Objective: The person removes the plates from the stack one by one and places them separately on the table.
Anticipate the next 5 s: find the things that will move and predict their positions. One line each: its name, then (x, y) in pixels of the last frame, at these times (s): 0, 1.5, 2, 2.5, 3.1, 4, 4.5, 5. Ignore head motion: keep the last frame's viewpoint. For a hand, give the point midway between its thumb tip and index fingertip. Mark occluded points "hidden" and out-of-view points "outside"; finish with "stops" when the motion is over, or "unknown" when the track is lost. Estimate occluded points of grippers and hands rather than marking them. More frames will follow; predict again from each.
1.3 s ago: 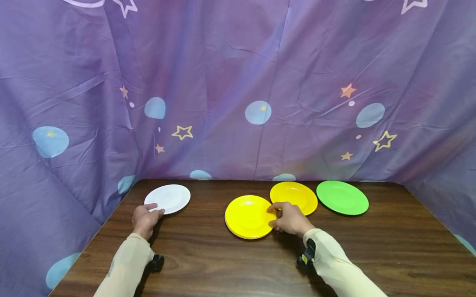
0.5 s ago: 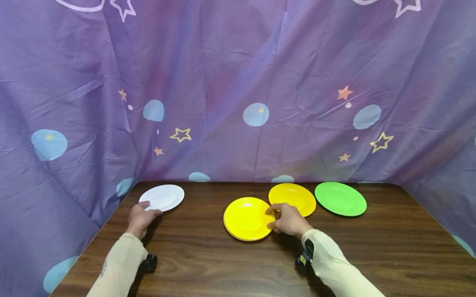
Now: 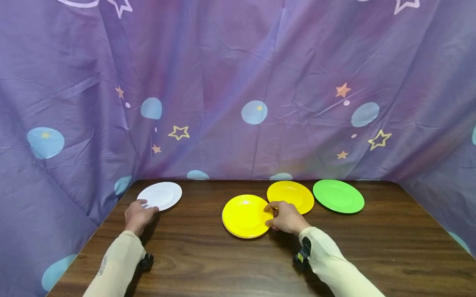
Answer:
yellow plate: (248, 216) (248, 216) (248, 216) (246, 216) (241, 217) (237, 217) (235, 217) (232, 215)
left hand: (161, 203) (215, 206) (232, 213) (231, 213) (231, 210) (229, 211) (227, 209) (222, 207)

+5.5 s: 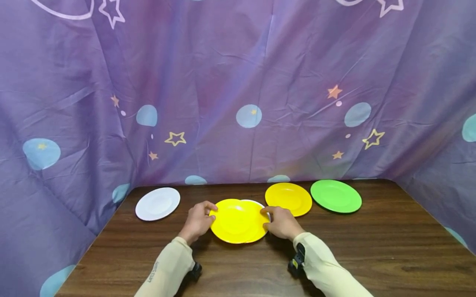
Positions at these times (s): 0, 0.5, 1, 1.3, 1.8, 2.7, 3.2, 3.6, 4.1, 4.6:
yellow plate: (234, 220) (223, 216) (213, 206) (208, 204) stops
left hand: (223, 212) (213, 210) (204, 206) (200, 206) (199, 204) (201, 205) (200, 203) (207, 208) (228, 216) (230, 219)

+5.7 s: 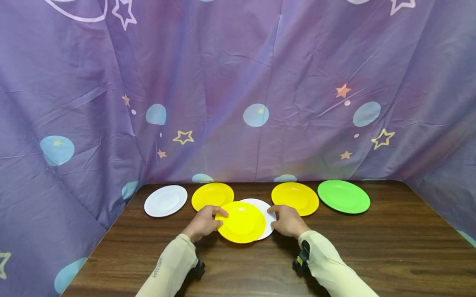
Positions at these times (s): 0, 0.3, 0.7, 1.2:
yellow plate: (241, 222) (236, 222) (230, 224) (218, 230)
left hand: (231, 219) (226, 220) (221, 221) (208, 225)

